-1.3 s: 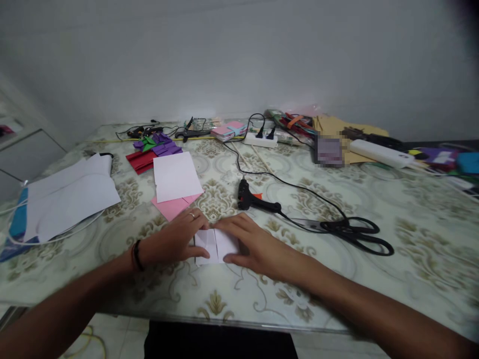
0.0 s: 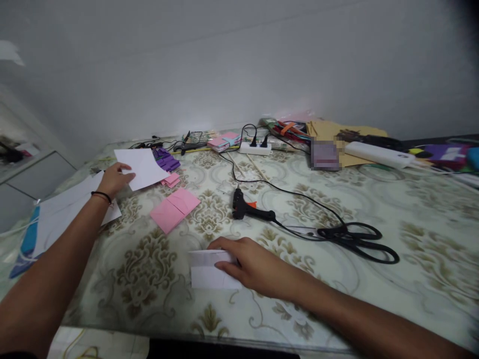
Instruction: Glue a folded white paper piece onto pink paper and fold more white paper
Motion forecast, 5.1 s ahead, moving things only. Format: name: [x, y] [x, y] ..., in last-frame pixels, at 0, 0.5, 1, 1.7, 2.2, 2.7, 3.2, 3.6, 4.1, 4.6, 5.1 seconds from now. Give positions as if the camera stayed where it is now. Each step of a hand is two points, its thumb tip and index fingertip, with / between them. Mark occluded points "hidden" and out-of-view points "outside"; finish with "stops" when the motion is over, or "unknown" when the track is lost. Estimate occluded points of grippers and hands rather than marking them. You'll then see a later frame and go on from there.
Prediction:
small folded white paper: [214, 269] [214, 258] [217, 230] [225, 230] [218, 236] [214, 247] [214, 248] [209, 243] [210, 244] [209, 245] [202, 240]
large folded pink paper: [174, 209] [175, 209] [179, 210] [219, 263] [206, 268] [206, 278] [208, 278] [207, 271] [208, 271] [205, 281] [201, 268]
left hand: [138, 168]/[132, 168] [180, 213]/[175, 190] [185, 202]/[182, 199] [213, 235]/[225, 222] [212, 235]/[217, 231] [213, 242]/[212, 244] [216, 242]/[215, 248] [212, 236]/[201, 250] [211, 236]/[201, 249] [211, 239]/[213, 228] [202, 229]/[200, 229]
right hand: [219, 264]/[207, 253] [222, 253]/[218, 250] [226, 224]/[234, 236] [231, 220]/[240, 222] [228, 233]/[221, 219] [222, 240]/[221, 228] [225, 234]/[226, 243] [223, 233]/[238, 247] [224, 233]/[237, 248] [221, 238]/[237, 254] [247, 222]/[257, 205]

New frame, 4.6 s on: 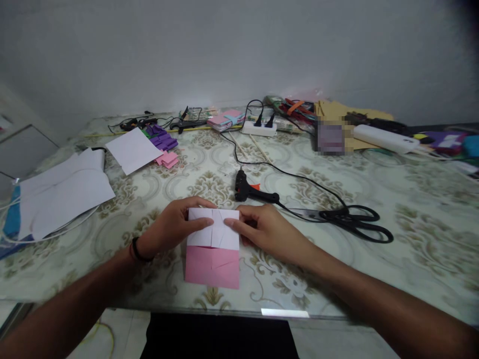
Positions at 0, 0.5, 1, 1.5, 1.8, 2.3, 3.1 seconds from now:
small folded white paper: [213, 227] [204, 222] [180, 189] [175, 192] stops
large folded pink paper: [213, 263] [208, 250] [208, 250] [206, 247] [202, 254] [212, 240] [215, 247]
black hot glue gun: [248, 189] [247, 190] [247, 190] [267, 175] [269, 179] [257, 209] [252, 195]
left hand: [214, 221]/[215, 210] [203, 211]/[200, 211] [175, 183]/[177, 175] [199, 240]/[194, 214] [197, 240]/[195, 220] [213, 220]/[215, 217] [202, 218]/[204, 212]
right hand: [225, 220]/[241, 235] [249, 204]/[259, 188] [253, 199]/[251, 187] [259, 183]/[267, 185] [252, 187]/[260, 188] [236, 216]/[258, 225] [238, 202]/[250, 208]

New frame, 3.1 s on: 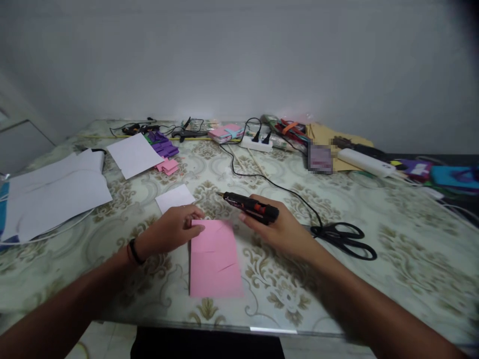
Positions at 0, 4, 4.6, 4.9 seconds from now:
black hot glue gun: [252, 207] [235, 193] [235, 193] [239, 207]
long translucent glue stick: hidden [325, 103] [226, 219] [209, 224]
left hand: [200, 227]/[203, 221] [208, 248]/[212, 259] [205, 228]/[212, 236] [201, 229]/[196, 249]
right hand: [238, 214]/[249, 220] [336, 121]/[328, 118] [238, 219]/[228, 200] [246, 221]/[242, 208]

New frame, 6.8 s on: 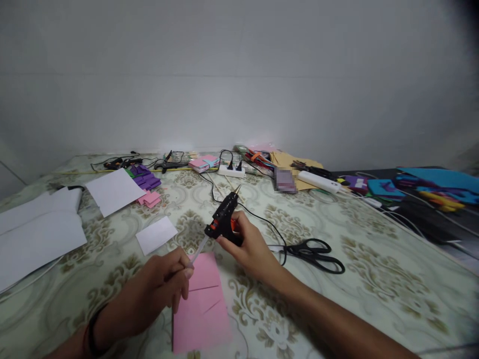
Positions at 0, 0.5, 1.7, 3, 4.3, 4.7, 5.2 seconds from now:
large folded pink paper: [200, 302] [200, 302] [200, 302] [199, 300] [201, 290] [204, 291] [204, 293]
black hot glue gun: [225, 217] [244, 204] [216, 280] [222, 245] [231, 232] [222, 253] [220, 257]
long translucent glue stick: [190, 260] hidden [296, 203] [288, 228] [322, 278] [311, 264] [309, 266]
left hand: [195, 268]/[186, 287] [194, 273]/[205, 270] [265, 238]/[251, 242] [186, 285]/[182, 262] [186, 256]/[174, 273] [189, 265]/[177, 277] [189, 268]/[180, 279]
right hand: [218, 235]/[224, 228] [240, 215]/[233, 216] [230, 298]/[229, 315] [215, 254]/[231, 261] [215, 241]/[222, 249] [207, 261]/[222, 265] [206, 264]/[220, 271]

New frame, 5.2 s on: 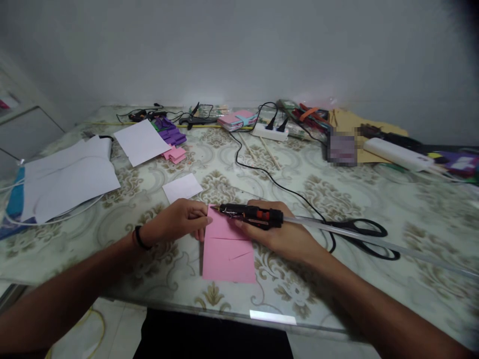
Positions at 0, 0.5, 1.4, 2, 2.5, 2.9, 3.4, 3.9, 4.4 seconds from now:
large folded pink paper: [228, 244] [228, 244] [223, 238] [219, 234] [218, 234] [216, 234] [215, 234] [219, 246] [219, 246]
black hot glue gun: [253, 215] [254, 215] [259, 212] [262, 208] [263, 208] [265, 207] [262, 208] [253, 207] [245, 199]
long translucent glue stick: [378, 241] [378, 242] [385, 241] [389, 238] [390, 237] [393, 234] [387, 227] [394, 209] [350, 131]
left hand: [214, 221]/[204, 229] [213, 221]/[203, 228] [210, 216]/[198, 224] [205, 212]/[196, 219] [206, 212]/[195, 219] [204, 212]/[193, 218] [203, 213]/[190, 220] [217, 179]/[204, 192] [296, 182]/[286, 181]
right hand: [233, 220]/[246, 229] [233, 220]/[249, 229] [239, 217]/[241, 221] [244, 215]/[250, 220] [243, 214]/[246, 218] [246, 213]/[247, 220] [246, 214]/[248, 222] [239, 219]/[233, 216] [240, 214]/[245, 207]

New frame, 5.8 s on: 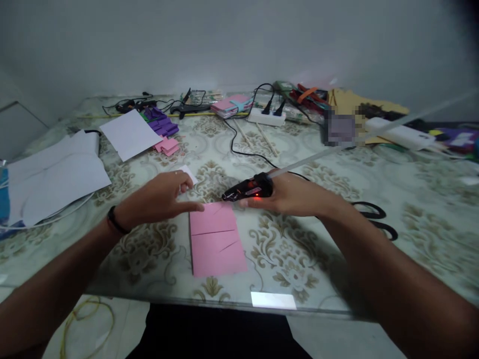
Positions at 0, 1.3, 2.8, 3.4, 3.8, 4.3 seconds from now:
black hot glue gun: [250, 188] [249, 194] hidden [254, 210] [244, 211] [227, 210]
long translucent glue stick: [370, 134] [363, 152] hidden [345, 151] [333, 167] [316, 195]
left hand: [206, 207]/[192, 191] [195, 223]/[188, 207] [193, 218]/[188, 207] [191, 218]/[188, 208] [191, 219]/[188, 209] [194, 222]/[193, 212]

